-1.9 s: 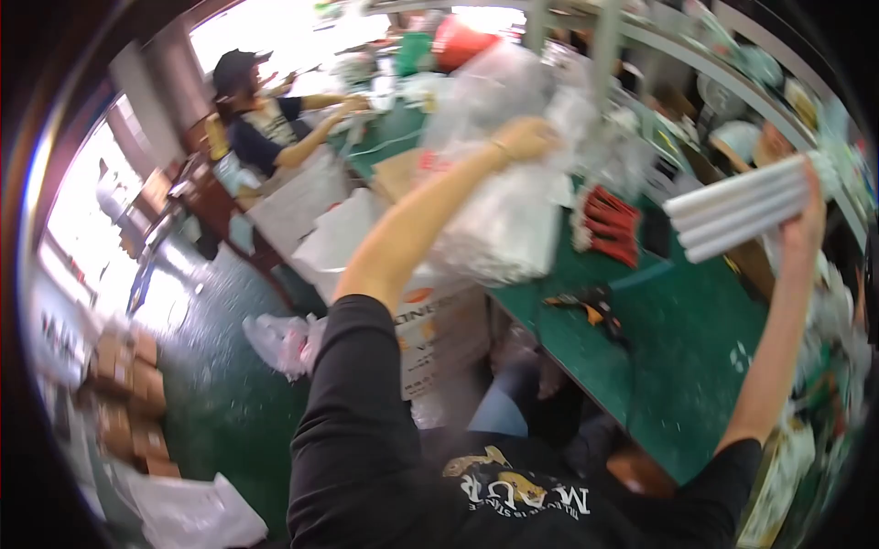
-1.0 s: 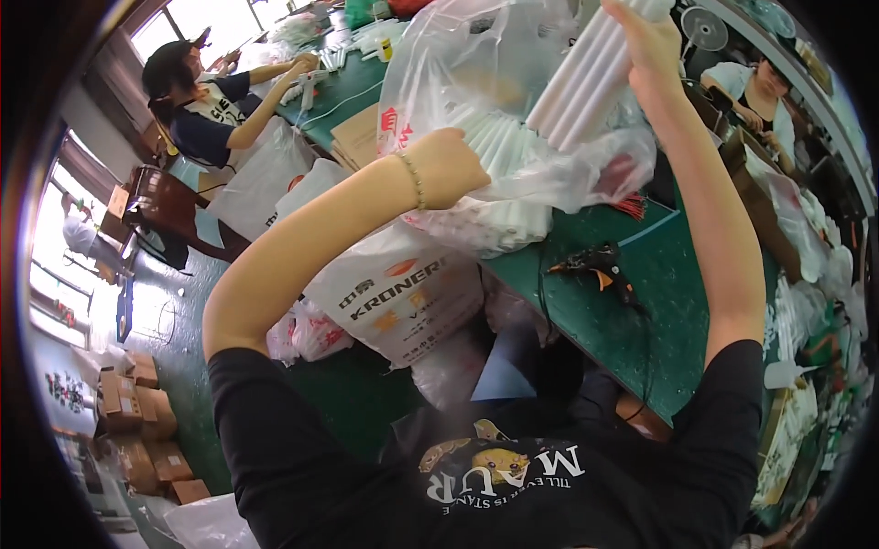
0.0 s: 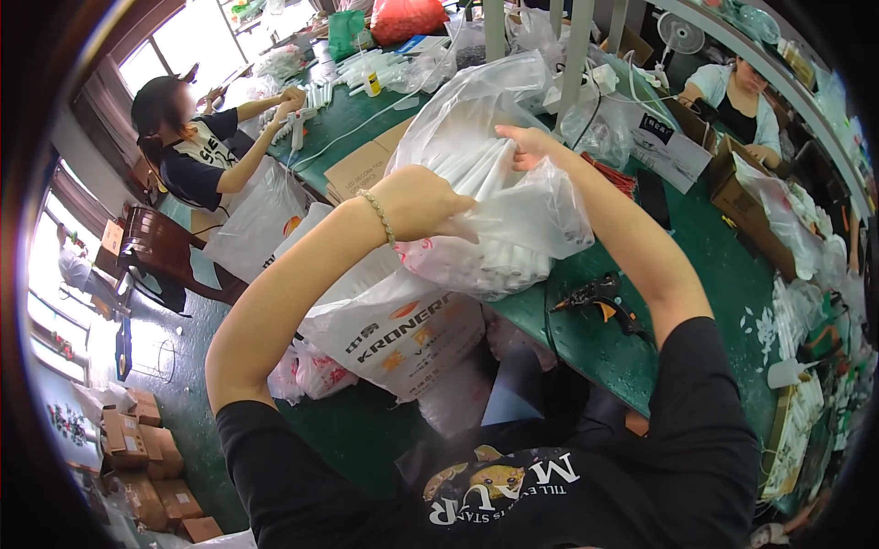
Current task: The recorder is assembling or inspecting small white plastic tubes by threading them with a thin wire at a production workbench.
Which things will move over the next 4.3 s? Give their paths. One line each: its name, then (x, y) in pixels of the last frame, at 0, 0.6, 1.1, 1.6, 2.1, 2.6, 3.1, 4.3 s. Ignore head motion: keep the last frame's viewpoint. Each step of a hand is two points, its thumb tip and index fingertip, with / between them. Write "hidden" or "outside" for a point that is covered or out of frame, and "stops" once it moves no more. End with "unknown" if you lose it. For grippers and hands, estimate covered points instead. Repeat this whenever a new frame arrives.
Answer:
translucent shopping bag with red print: (488, 192) (485, 200) (468, 180) (476, 157) (425, 167) (419, 175) (427, 196) (417, 191)
left hand: (459, 230)/(464, 210) (499, 86)/(483, 58) (383, 16)/(400, 24) outside (276, 13)/outside (356, 83)/(341, 36) (321, 142)/(314, 143) (361, 173)/(367, 168)
right hand: (493, 135)/(489, 145) (611, 245)/(552, 196) (589, 34)/(578, 36) outside outside (407, 86)/(393, 97) (376, 191)/(377, 190) (396, 185)/(398, 179)

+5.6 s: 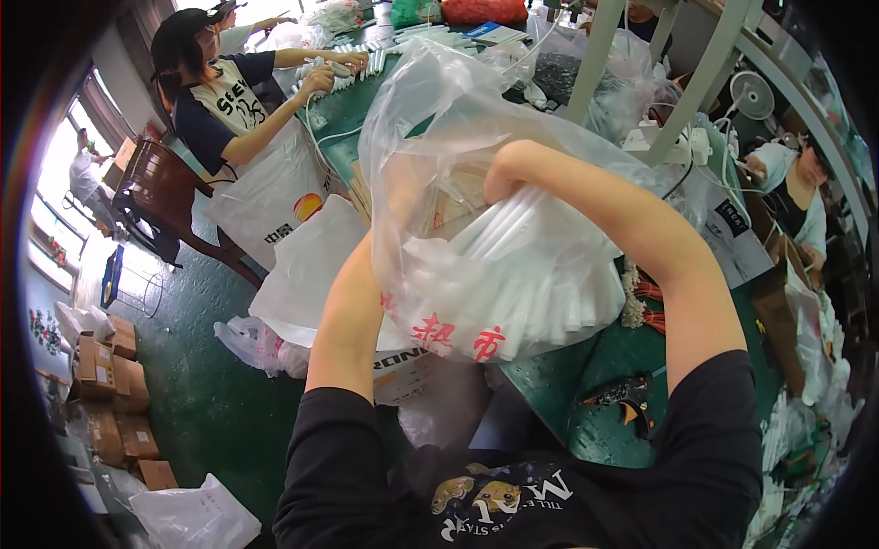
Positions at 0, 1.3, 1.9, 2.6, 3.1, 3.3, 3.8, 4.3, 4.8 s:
translucent shopping bag with red print: (494, 226) (512, 244) (538, 224) (554, 220) (503, 183) (493, 194) (515, 201) (502, 211) (507, 209)
left hand: (429, 169)/(432, 169) (403, 289)/(413, 255) (532, 315)/(559, 303) (504, 119)/(491, 106) (440, 45)/(424, 67) (456, 80)/(444, 75) (436, 141)/(435, 144) (478, 122)/(477, 126) (420, 145)/(416, 146)
right hand: (507, 206)/(512, 208) (541, 161)/(534, 153) (675, 179)/(675, 170) (693, 29)/(680, 31) outside outside (581, 179)/(572, 183) (553, 179)/(540, 180) (617, 126)/(599, 128)

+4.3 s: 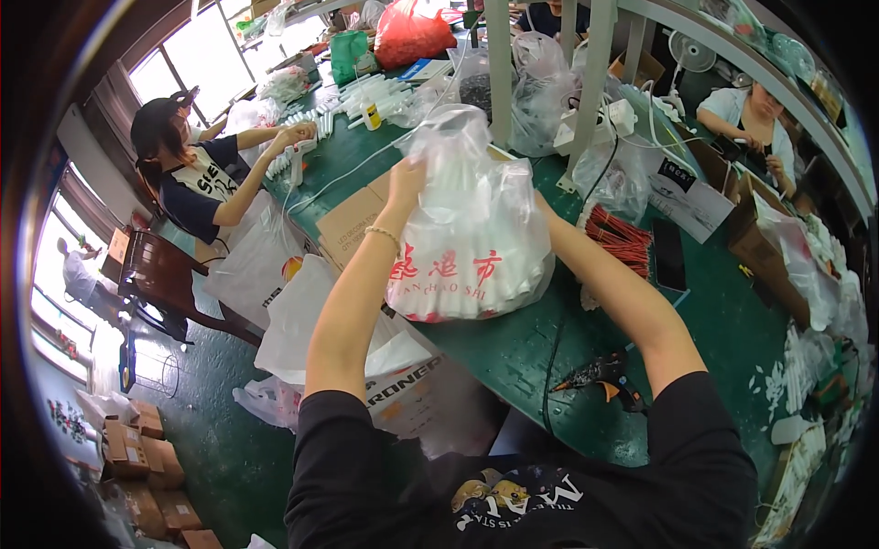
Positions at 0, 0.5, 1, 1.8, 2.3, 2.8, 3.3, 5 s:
translucent shopping bag with red print: (467, 231) (469, 227) (481, 230) (478, 228) (470, 217) (448, 170) (455, 180) hidden
left hand: (425, 154)/(427, 159) (378, 188)/(377, 189) (420, 178)/(423, 180) (386, 179)/(386, 181) (285, 170)/(306, 175) (292, 23)/(306, 27) (311, 38)/(309, 59) unknown
right hand: (508, 189)/(496, 193) (553, 123)/(538, 130) (508, 168)/(509, 167) (564, 106)/(550, 109) (551, 45)/(535, 58) outside outside unknown

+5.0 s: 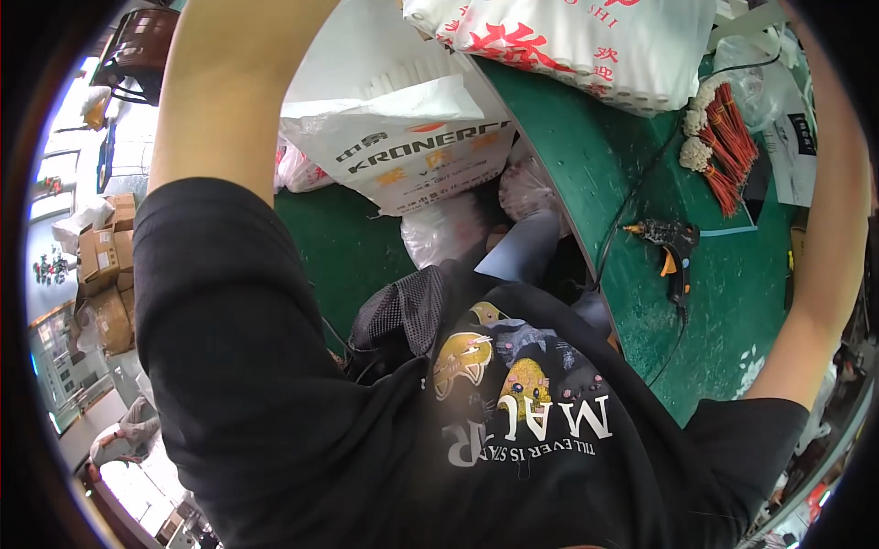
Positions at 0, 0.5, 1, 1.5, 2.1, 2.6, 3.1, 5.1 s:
translucent shopping bag with red print: hidden hidden (566, 13) (570, 0) (606, 1) (591, 7) (593, 3) (365, 271)

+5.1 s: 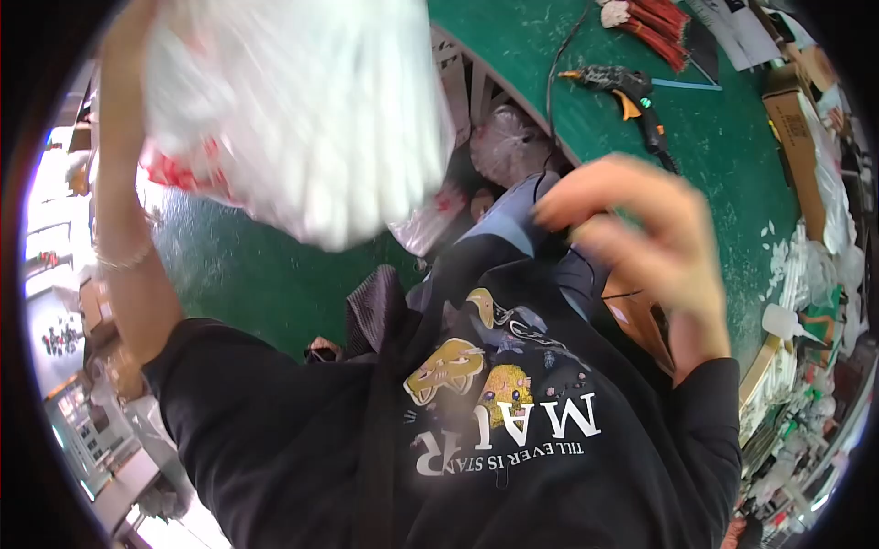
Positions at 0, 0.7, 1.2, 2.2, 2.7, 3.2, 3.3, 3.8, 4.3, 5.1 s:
translucent shopping bag with red print: (302, 110) (425, 188) (428, 208) (444, 209) stops
black device with strap and cable: hidden hidden hidden (338, 240) (283, 317) (202, 438) (201, 457) (209, 499) (300, 495) hidden
left hand: (206, 29)/outside (414, 210)/(427, 201) (421, 215)/(434, 204) (373, 258)/(380, 250) (309, 333)/(298, 319) (224, 448)/(201, 445) (219, 466)/(197, 468) (225, 512)/(207, 514) (288, 533)/(277, 523) (338, 292)/(333, 258)
right hand: (589, 240)/(563, 205) (381, 341)/(369, 335) (399, 321)/(394, 317) (322, 249)/(337, 267) (276, 320)/(308, 336) (232, 436)/(239, 435) (227, 450)/(232, 448) (226, 482)/(235, 481) (321, 456)/(326, 451) (451, 292)/(432, 284)

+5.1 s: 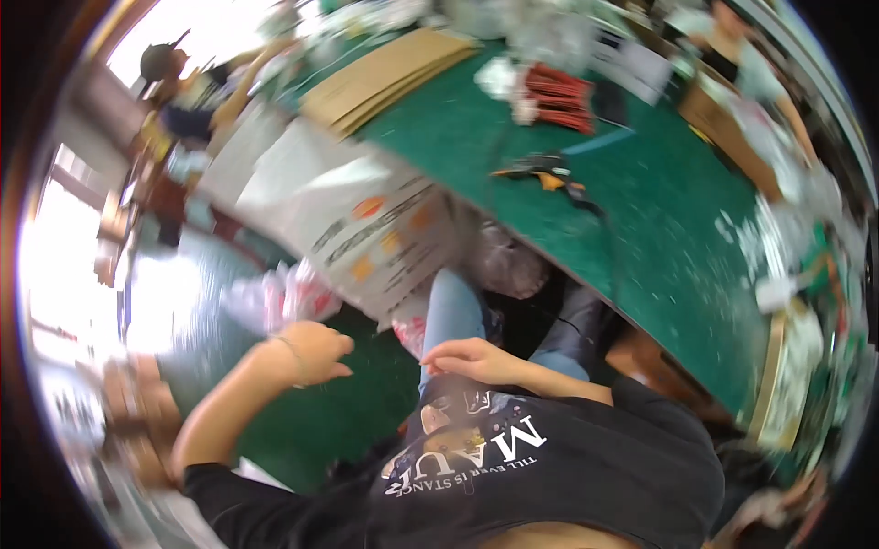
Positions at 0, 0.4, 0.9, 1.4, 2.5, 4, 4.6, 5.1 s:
black and orange glue gun: (547, 169) (547, 169) (547, 169) (587, 163) (469, 108) (463, 124) stops
white squeeze bottle: (776, 292) (776, 292) (776, 292) (776, 292) (776, 292) (774, 300) (749, 185) (745, 179)
left hand: (351, 377)/(345, 354) (565, 397)/(565, 393) (561, 229)/(559, 224) (476, 220)/(474, 211) (405, 204)/(442, 209) (499, 201)/(508, 191) (513, 208)/(522, 193) (449, 191)/(452, 176)
right hand: (440, 367)/(425, 366) (599, 360)/(587, 350) (609, 237)/(620, 222) (598, 206)/(614, 200) (431, 143)/(461, 118) (774, 293)/(787, 300) (749, 182)/(761, 181) (765, 195)/(778, 193)

